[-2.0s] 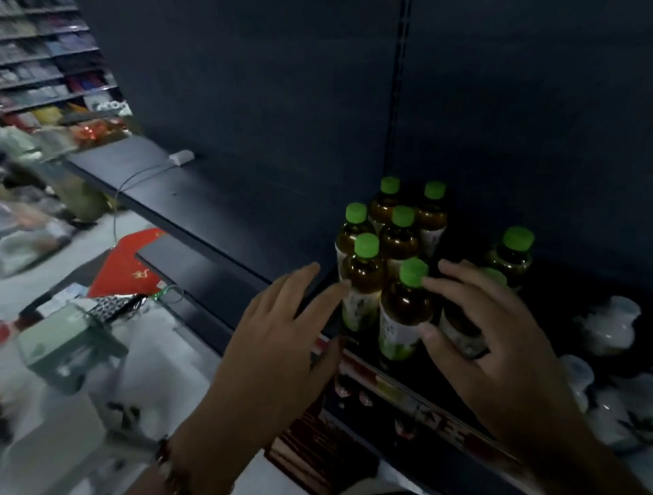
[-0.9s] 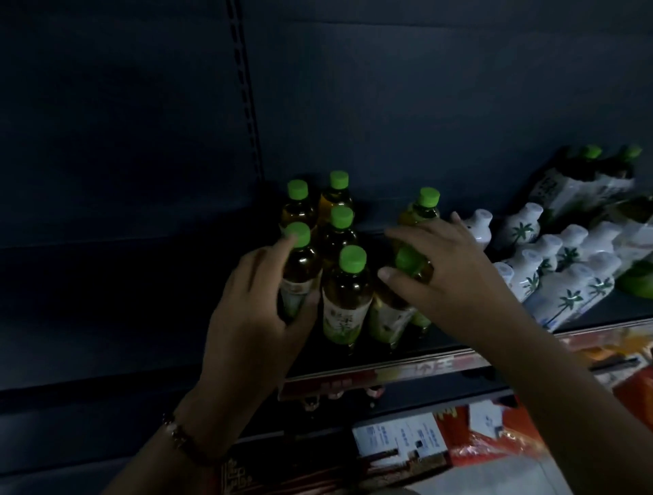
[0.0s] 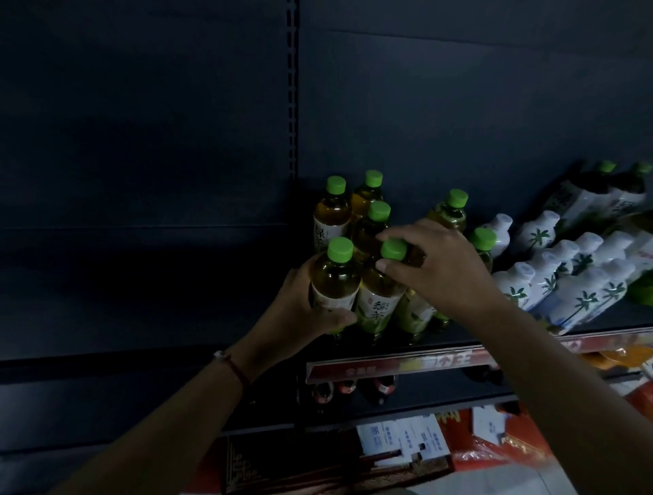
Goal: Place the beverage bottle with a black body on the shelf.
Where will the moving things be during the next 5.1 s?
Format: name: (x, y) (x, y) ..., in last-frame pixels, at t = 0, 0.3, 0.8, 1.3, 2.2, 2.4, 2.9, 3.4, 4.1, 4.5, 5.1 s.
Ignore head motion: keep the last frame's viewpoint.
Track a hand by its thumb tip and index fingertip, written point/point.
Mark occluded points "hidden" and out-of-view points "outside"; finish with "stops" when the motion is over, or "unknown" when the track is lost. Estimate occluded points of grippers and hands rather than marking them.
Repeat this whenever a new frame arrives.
small green-capped tea bottle: (332, 213) (332, 213) (332, 213) (332, 213) (325, 236) (327, 237) (329, 233) stops
small green-capped tea bottle: (448, 215) (448, 215) (448, 215) (448, 215) (448, 215) (448, 215) (448, 215) (444, 226) (410, 240) (415, 236) (415, 236)
small green-capped tea bottle: (466, 268) (466, 268) (466, 268) (466, 268) (466, 268) (466, 268) (466, 268) (466, 268) (466, 268) (469, 275) (504, 49)
left hand: (352, 314)/(343, 261) (338, 319)/(326, 263) (340, 322)/(335, 269) (320, 198)/(306, 172) (334, 228)/(338, 217) (330, 228)/(339, 216) (380, 283)/(380, 213) (394, 292)/(408, 235) (398, 289)/(402, 234) (393, 292)/(404, 233) (355, 186)/(338, 133)
right hand: (378, 264)/(377, 236) (379, 263)/(375, 234) (383, 266)/(373, 238) (387, 202)/(382, 179) (367, 220)/(358, 209) (368, 221)/(356, 209) (441, 278)/(423, 233) (457, 205)/(462, 181) (409, 230)/(406, 214) (477, 257)/(473, 242) outside

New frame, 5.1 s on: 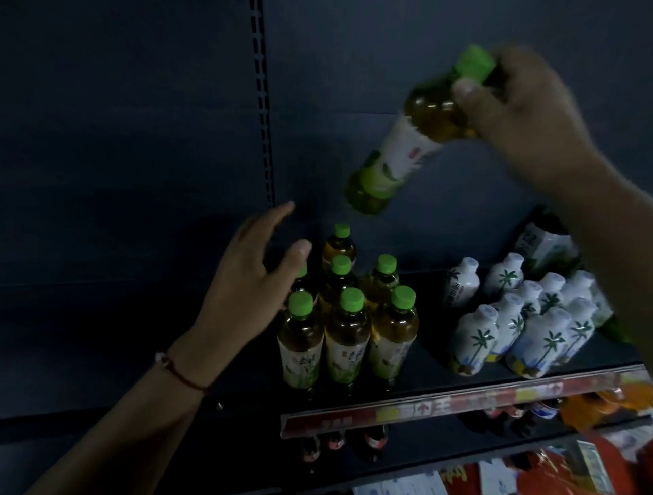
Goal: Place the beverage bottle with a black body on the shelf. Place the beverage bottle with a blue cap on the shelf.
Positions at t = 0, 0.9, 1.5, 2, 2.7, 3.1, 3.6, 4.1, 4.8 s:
small green-capped tea bottle: (340, 248) (340, 248) (329, 257) (336, 254) stops
small green-capped tea bottle: (418, 133) (305, 255) (296, 253) stops
white palm-print bottle: (474, 340) (474, 340) (474, 340) (474, 340) (474, 340) (478, 340) (483, 340) (456, 348) (446, 352)
white palm-print bottle: (505, 327) (505, 327) (505, 327) (505, 327) (505, 327) (505, 327) (505, 327) (503, 335) (505, 346)
left hand: (305, 244)/(291, 199) (308, 252)/(311, 232) (304, 270)/(302, 252) (318, 353)/(309, 277) (349, 350)/(349, 284) (352, 349)/(352, 291) (511, 358)/(495, 302) (479, 359)/(474, 303) (464, 360)/(463, 303)
right hand: (462, 75)/(472, 69) (306, 233)/(308, 219) (328, 254)/(320, 245) (342, 296)/(334, 258) (394, 325)/(385, 285) (391, 324)/(392, 280) (530, 323)/(518, 293) (501, 318)/(503, 314) (507, 328)/(503, 321)

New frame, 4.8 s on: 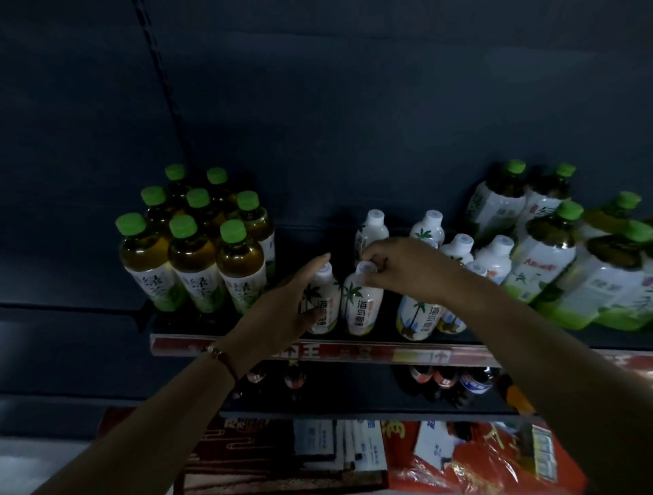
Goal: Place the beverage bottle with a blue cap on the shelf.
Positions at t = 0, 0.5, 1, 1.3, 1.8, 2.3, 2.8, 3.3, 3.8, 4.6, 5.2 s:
white palm-print bottle: (321, 301) (323, 294) (325, 287) (321, 291) (321, 296) (321, 297) (322, 299) (322, 297) (322, 298) hidden hidden
white palm-print bottle: (418, 311) (405, 304) (402, 303) (402, 303) (402, 303) (402, 303) (402, 303) (402, 303) (402, 303) (400, 299) (404, 296)
white palm-print bottle: hidden (423, 255) (419, 263) (396, 243) (334, 256) (323, 248) stops
white palm-print bottle: (371, 235) (371, 235) (371, 235) (371, 235) (370, 237) (369, 238) (375, 249) (365, 259) (360, 253) stops
white palm-print bottle: (456, 309) (456, 309) (456, 309) (456, 309) (456, 309) (456, 309) (456, 309) (456, 309) (456, 309) (451, 290) (449, 278)
left hand: (321, 309)/(324, 250) (363, 308)/(375, 255) (351, 303)/(347, 246) (335, 297)/(318, 240) (329, 304)/(317, 261) (329, 297)/(318, 260) (325, 302)/(314, 263) (325, 303)/(315, 266) (324, 303)/(315, 265) (355, 312)/(363, 268) (368, 306)/(364, 261)
right hand: (354, 279)/(365, 273) (408, 287)/(402, 261) (420, 259)/(418, 241) (396, 232)/(394, 221) (325, 249)/(336, 240) (373, 232)/(371, 220) (372, 242)/(363, 232) (362, 256)/(350, 246) (362, 310)/(346, 267) (400, 299)/(403, 255) (457, 256)/(464, 253)

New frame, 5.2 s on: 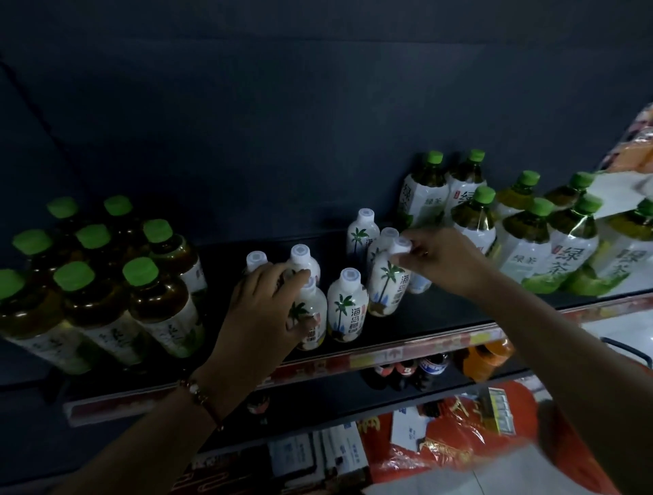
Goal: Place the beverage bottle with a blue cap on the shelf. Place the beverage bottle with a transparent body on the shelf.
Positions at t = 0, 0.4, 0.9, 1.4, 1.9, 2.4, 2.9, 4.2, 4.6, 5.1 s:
white palm-print bottle: (389, 278) (342, 251) (335, 265) stops
white palm-print bottle: (382, 248) (382, 248) (382, 248) (382, 248) (385, 259) (339, 196) (246, 250) (257, 244) stops
white palm-print bottle: (362, 234) (362, 234) (362, 234) (362, 234) (362, 234) (362, 234) (362, 234) (300, 237) (290, 241) (293, 237)
white palm-print bottle: (410, 256) (410, 256) (410, 256) (410, 256) (410, 256) (410, 256) (410, 256) (410, 256) (410, 256) (423, 262)
left hand: (313, 322)/(302, 275) (311, 319)/(302, 276) (310, 319)/(301, 274) (310, 320)/(303, 273) (288, 316)/(275, 272) (273, 322)/(261, 279) (270, 324)/(261, 281) (270, 324)/(263, 283) (277, 331)/(264, 287) (325, 315)/(329, 285)
right hand: (392, 257)/(399, 251) (339, 241)/(357, 236) (329, 245)/(350, 247) (346, 309)/(336, 262) (379, 235)/(389, 211) (340, 173)/(337, 156) (248, 243)/(242, 237) (289, 231)/(303, 224) (281, 229)/(300, 234) (426, 252)/(423, 230)

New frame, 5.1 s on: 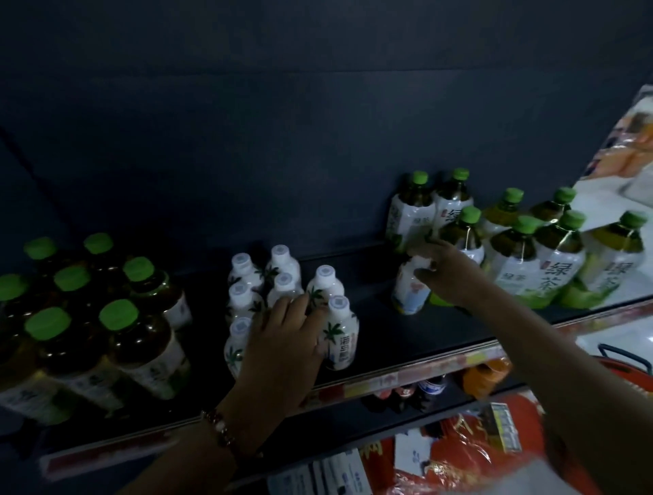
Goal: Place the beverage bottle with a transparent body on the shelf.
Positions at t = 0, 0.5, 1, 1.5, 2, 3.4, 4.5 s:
white palm-print bottle: (241, 347) (241, 347) (241, 347) (241, 347) (249, 349) (255, 353) (255, 353)
white palm-print bottle: (412, 286) (394, 275) (321, 261) stops
large green tea bottle: (457, 250) (457, 250) (457, 250) (457, 250) (457, 250) (475, 261) (432, 287)
large green tea bottle: (510, 262) (510, 262) (510, 262) (510, 262) (510, 262) (515, 269) (465, 280)
left hand: (315, 346)/(318, 313) (312, 343)/(317, 298) (313, 337)/(309, 287) (286, 359)/(257, 295) (305, 368)/(253, 304) (494, 250)/(476, 210) (452, 290)/(452, 227)
right hand: (416, 273)/(411, 251) (379, 247)/(401, 248) (309, 250)/(322, 249) (332, 294)/(331, 273) (327, 344)/(335, 298) (524, 243)/(515, 213) (461, 256)/(474, 245)

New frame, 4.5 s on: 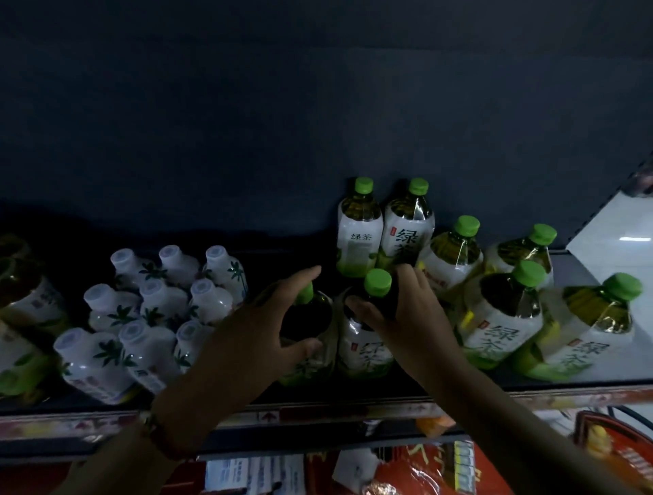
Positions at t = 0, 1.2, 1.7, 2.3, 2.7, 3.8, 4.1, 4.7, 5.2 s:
large green tea bottle: (500, 316) (435, 324) stops
large green tea bottle: (449, 260) (449, 260) (450, 259) (343, 266) (303, 271) (296, 265) stops
large green tea bottle: (359, 229) (359, 229) (359, 229) hidden hidden (372, 252) (357, 260) (359, 250) (359, 250)
left hand: (325, 342)/(322, 268) (391, 321)/(404, 248) (347, 319)/(334, 254) (315, 357)/(292, 280) (312, 357)/(293, 281) (322, 354)/(294, 273) (320, 353)/(291, 270) (321, 352)/(303, 277) (388, 351)/(388, 274)
right hand: (351, 300)/(381, 287) (431, 296)/(438, 271) (448, 247)/(442, 221) (331, 250)/(350, 234) (287, 258)/(312, 242) (383, 238)/(362, 223) (368, 252)/(346, 235) (357, 328)/(343, 268) (440, 338)/(441, 262)

